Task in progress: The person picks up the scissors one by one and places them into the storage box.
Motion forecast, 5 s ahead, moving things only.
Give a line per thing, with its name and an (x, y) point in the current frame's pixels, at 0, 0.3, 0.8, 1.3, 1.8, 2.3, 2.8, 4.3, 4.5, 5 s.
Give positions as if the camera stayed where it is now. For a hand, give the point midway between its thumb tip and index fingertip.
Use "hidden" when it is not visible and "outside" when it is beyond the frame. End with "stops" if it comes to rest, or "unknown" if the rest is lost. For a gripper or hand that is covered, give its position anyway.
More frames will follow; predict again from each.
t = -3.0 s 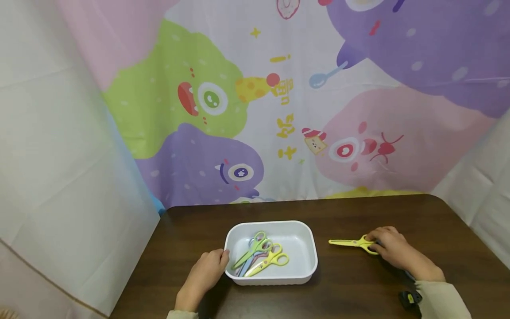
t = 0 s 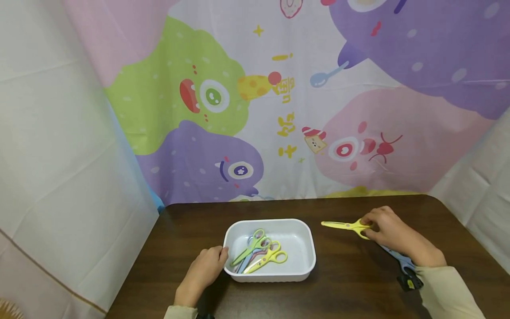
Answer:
yellow scissors: (351, 227) (348, 222) (340, 218) (334, 215) (328, 215) (323, 216) (319, 216) (305, 220) (302, 221) (294, 223)
right hand: (354, 225) (352, 220) (345, 216) (337, 213) (332, 213) (328, 213) (324, 211) (310, 214) (308, 215) (299, 216)

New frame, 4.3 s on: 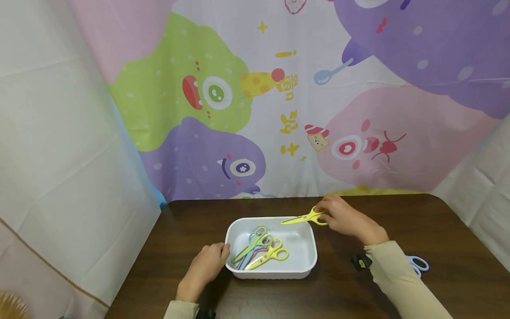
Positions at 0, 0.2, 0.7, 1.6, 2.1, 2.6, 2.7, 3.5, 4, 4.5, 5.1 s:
yellow scissors: (307, 218) (304, 219) (295, 221) (284, 223) (279, 222) (273, 223) (271, 224) (265, 227) (260, 231) (258, 235) (255, 240)
right hand: (312, 212) (309, 213) (301, 214) (291, 214) (285, 213) (279, 214) (277, 214) (272, 218) (268, 222) (264, 225) (261, 229)

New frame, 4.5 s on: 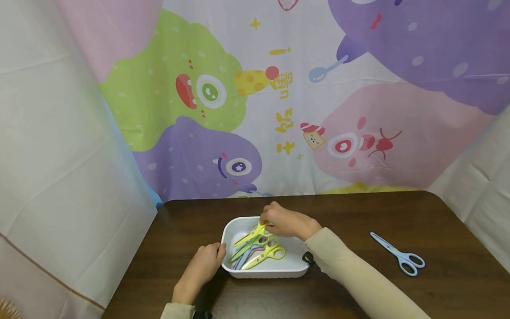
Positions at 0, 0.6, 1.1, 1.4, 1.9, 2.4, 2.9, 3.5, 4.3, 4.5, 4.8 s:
right hand: (261, 224) (258, 228) (256, 228) (257, 229) (258, 230) (257, 230) (257, 227) (264, 226) (270, 225) (275, 224) (281, 224)

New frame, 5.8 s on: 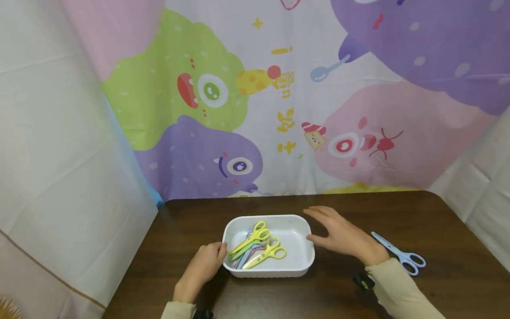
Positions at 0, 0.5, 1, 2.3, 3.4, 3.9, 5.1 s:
right hand: (301, 221) (312, 223) (324, 227) (372, 232) (405, 232) (402, 240) (399, 252)

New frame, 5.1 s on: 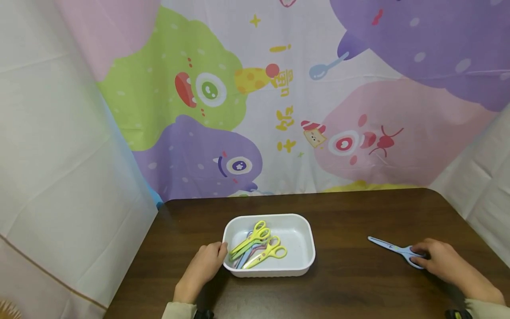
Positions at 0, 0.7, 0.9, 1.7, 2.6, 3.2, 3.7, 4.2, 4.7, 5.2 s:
light blue scissors: (399, 250) (397, 248) (396, 248) (388, 239) (381, 236) (373, 232) (366, 226) (358, 220) (346, 217) (331, 217)
right hand: (400, 250) (399, 247) (398, 246) (389, 240) (382, 236) (374, 231) (369, 225) (362, 218) (350, 215) (335, 214)

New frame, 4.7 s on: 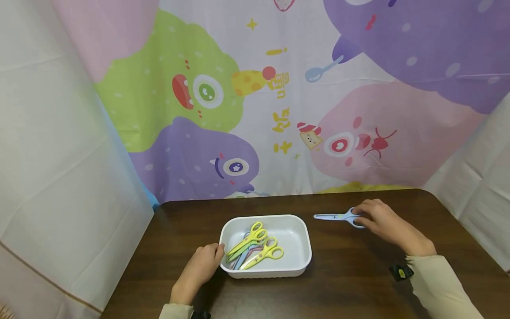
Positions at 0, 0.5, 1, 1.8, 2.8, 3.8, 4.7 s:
light blue scissors: (342, 217) (327, 217) (314, 215) (304, 216) (296, 221) (278, 222) (264, 229)
right hand: (346, 215) (331, 214) (320, 212) (309, 212) (300, 217) (284, 217) (271, 222)

